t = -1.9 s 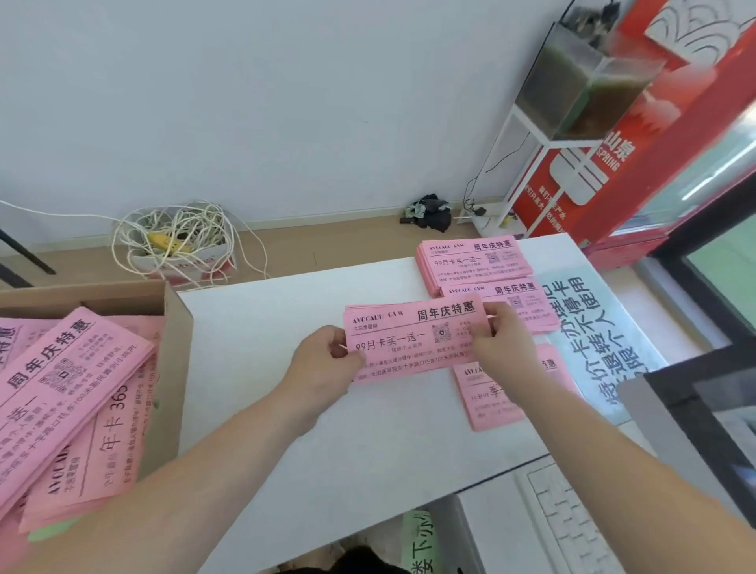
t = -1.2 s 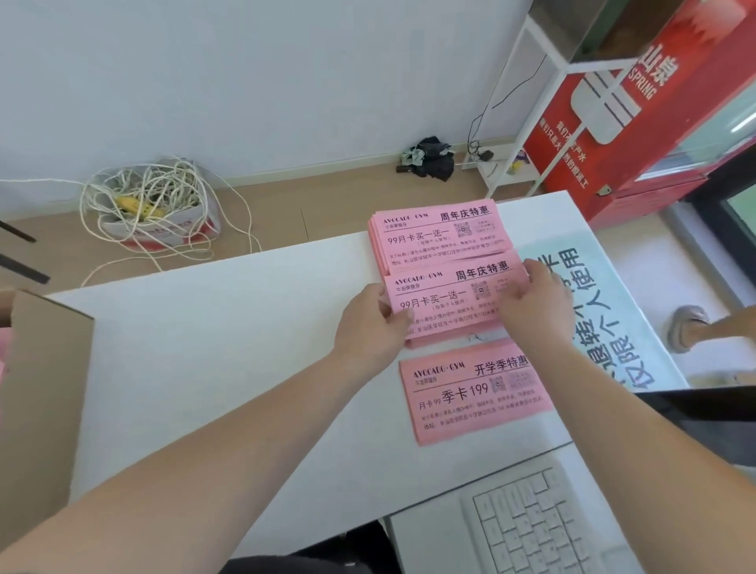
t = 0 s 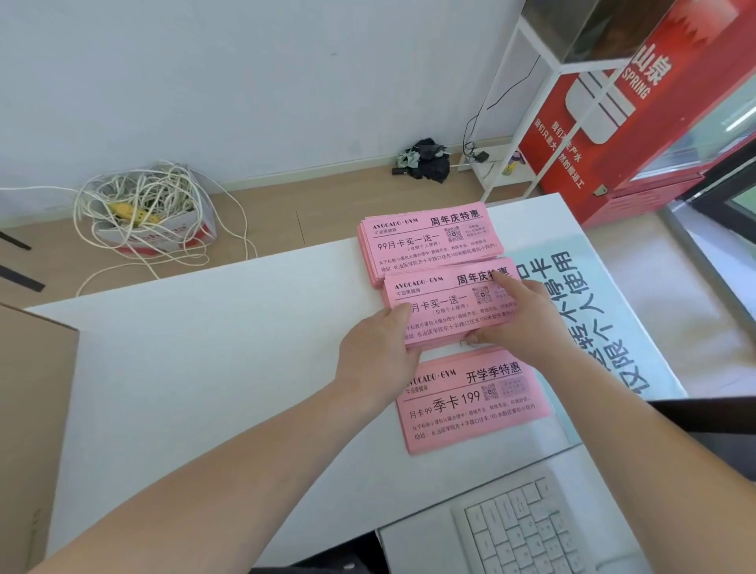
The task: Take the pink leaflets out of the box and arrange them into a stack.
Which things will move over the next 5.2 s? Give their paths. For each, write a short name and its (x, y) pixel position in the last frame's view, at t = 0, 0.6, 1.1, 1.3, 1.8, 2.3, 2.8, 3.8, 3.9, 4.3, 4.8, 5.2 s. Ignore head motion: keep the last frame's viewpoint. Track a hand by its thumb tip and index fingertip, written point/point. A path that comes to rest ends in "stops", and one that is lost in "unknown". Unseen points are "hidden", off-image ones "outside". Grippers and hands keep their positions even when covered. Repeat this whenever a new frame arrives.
bundle of pink leaflets: (455, 303) (454, 303) (453, 303) (453, 300) (477, 281) stops
bundle of pink leaflets: outside outside outside outside outside (68, 398) (83, 395) (82, 377) (85, 373) (109, 390) (100, 386) (113, 395)
left hand: (416, 343)/(410, 323) (422, 345)/(410, 320) (426, 353)/(414, 318) (410, 341)/(395, 299) (101, 421)/(107, 383) outside outside outside outside outside outside outside
right hand: (467, 339)/(494, 272) (466, 340)/(484, 269) (455, 307)/(483, 270) (454, 297)/(481, 259) (131, 361)/(131, 365) outside outside outside outside outside outside outside

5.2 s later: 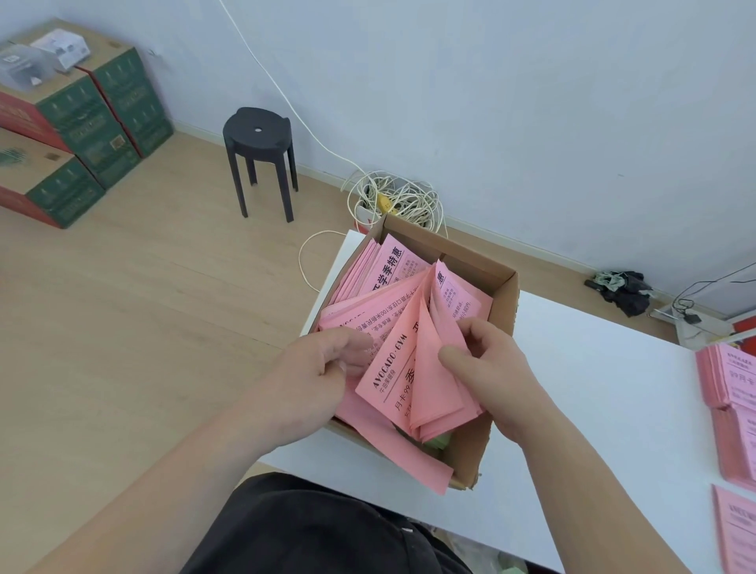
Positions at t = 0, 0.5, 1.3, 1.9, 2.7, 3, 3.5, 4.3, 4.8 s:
bundle of pink leaflets: (437, 349) (443, 341) (440, 352) (439, 349) (430, 335) (420, 339) (429, 350) (525, 365) (544, 415)
left hand: (324, 366)/(376, 347) (394, 408)/(437, 363) (389, 360)/(416, 333) (422, 346)/(426, 344) (412, 323)/(404, 341) (401, 326)/(411, 326) (445, 330)/(427, 336) (633, 395)/(673, 386) (592, 458)/(583, 427)
right hand: (445, 351)/(438, 337) (419, 349)/(433, 336) (453, 356)/(440, 327) (467, 354)/(448, 330) (462, 349)/(434, 336) (461, 346)/(435, 333) (470, 334)/(447, 306) (715, 425)/(718, 419) (682, 485)/(703, 463)

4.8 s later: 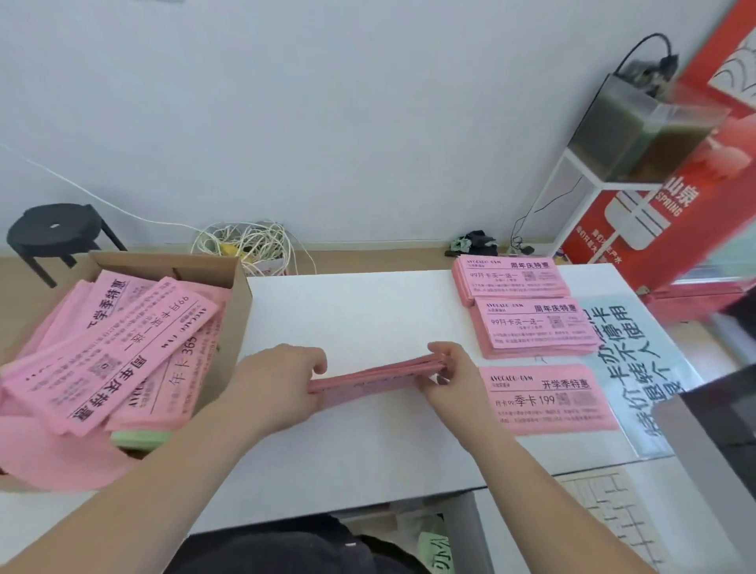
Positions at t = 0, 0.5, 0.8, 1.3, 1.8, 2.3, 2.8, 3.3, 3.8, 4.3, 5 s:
bundle of pink leaflets: (378, 376) (358, 372) (365, 371) (366, 379) (367, 372) (365, 373) (365, 369) (372, 351) (462, 325) (531, 325) (527, 326)
left hand: (325, 389)/(323, 367) (306, 405)/(304, 382) (317, 395)/(310, 381) (329, 398)/(315, 376) (305, 387)/(306, 376) (305, 344)/(304, 365) (300, 376)/(302, 364) (305, 364)/(312, 370) (401, 321)/(408, 328) (499, 316)/(488, 309) (513, 338)/(499, 308)
right hand: (418, 377)/(424, 352) (417, 378)/(401, 353) (423, 378)/(416, 363) (423, 390)/(416, 363) (425, 373)/(419, 357) (417, 340)/(418, 359) (395, 384)/(408, 358) (419, 353)/(416, 342) (514, 321)/(512, 296) (583, 312)/(587, 291) (544, 345)/(561, 301)

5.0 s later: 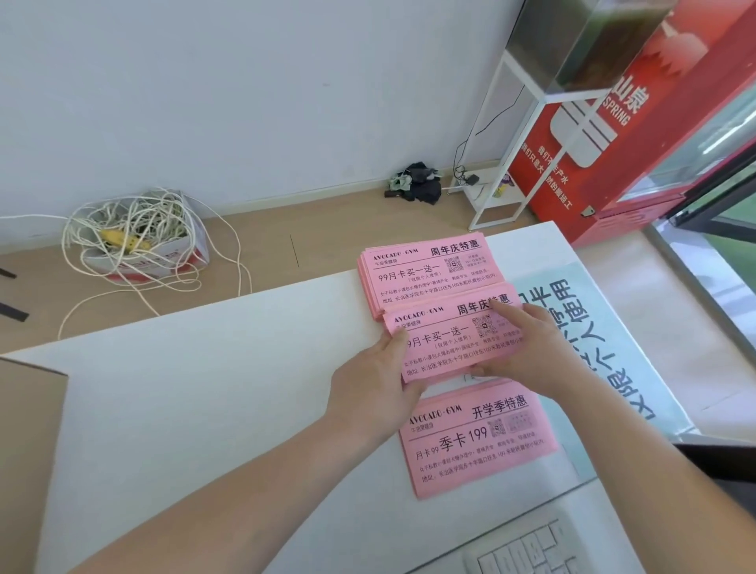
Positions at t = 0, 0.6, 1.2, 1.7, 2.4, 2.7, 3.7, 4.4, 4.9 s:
bundle of pink leaflets: outside outside outside outside (101, 447) (108, 445) (61, 420) (121, 393) (261, 408)
left hand: (429, 377)/(413, 331) (398, 383)/(428, 338) (286, 429)/(301, 412) outside outside outside outside outside (32, 558)/(46, 542)
right hand: (471, 372)/(492, 300) (486, 330)/(492, 296) (323, 376)/(312, 364) outside outside outside outside outside (187, 465)/(159, 463)

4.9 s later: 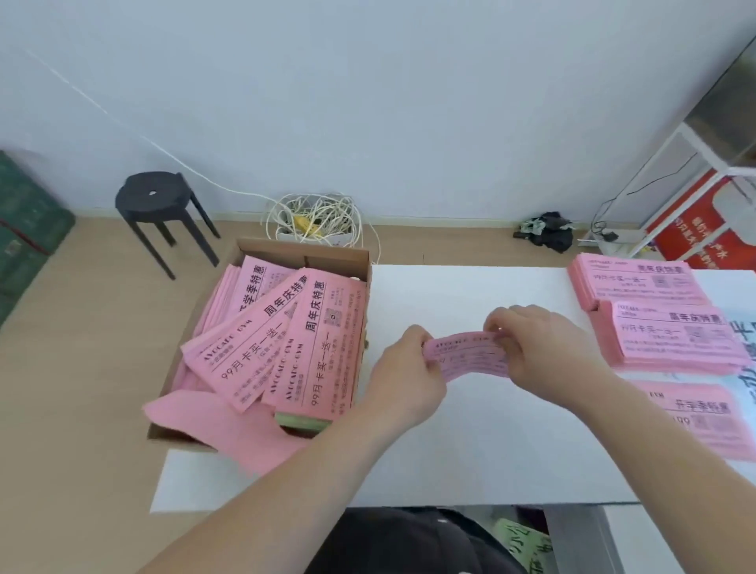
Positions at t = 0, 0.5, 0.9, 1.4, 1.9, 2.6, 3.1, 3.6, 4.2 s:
bundle of pink leaflets: (470, 355) (490, 367) (493, 375) (491, 389) stops
left hand: (426, 362)/(434, 356) (442, 382)/(445, 371) (443, 382)/(444, 370) (432, 388)/(427, 367) (491, 438)/(525, 429) (451, 402)/(442, 365) (438, 387)/(456, 398) (440, 388)/(440, 394) (444, 388)/(438, 361)
right hand: (509, 342)/(490, 336) (549, 370)/(542, 363) (550, 377)/(548, 352) (552, 395)/(549, 368) (486, 376)/(504, 406) (476, 388)/(505, 408) (490, 382)/(489, 390) (496, 373)/(502, 404) (484, 369)/(506, 392)

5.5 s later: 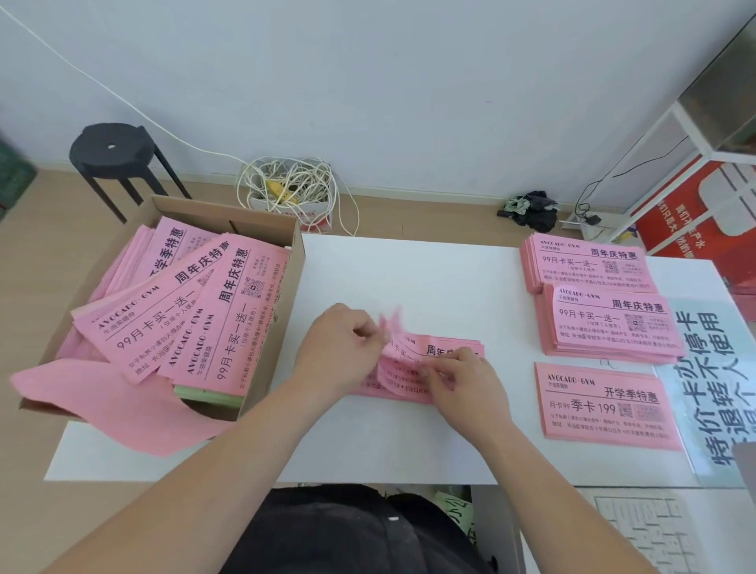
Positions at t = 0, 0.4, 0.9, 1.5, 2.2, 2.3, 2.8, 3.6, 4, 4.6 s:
left hand: (381, 326)/(376, 341) (368, 322)/(374, 331) (373, 358)/(359, 343) (379, 362)/(391, 331) (376, 400)/(404, 359) (363, 403)/(376, 358) (399, 420)/(415, 353) (375, 426)/(371, 359) (366, 423)/(363, 356) (394, 424)/(400, 358)
right hand: (421, 365)/(418, 367) (432, 369)/(439, 386) (435, 367)/(435, 376) (407, 383)/(420, 374) (420, 377)/(419, 385) (428, 375)/(433, 397) (426, 381)/(426, 378) (421, 377)/(432, 375) (428, 373)/(439, 399) (409, 394)/(421, 389)

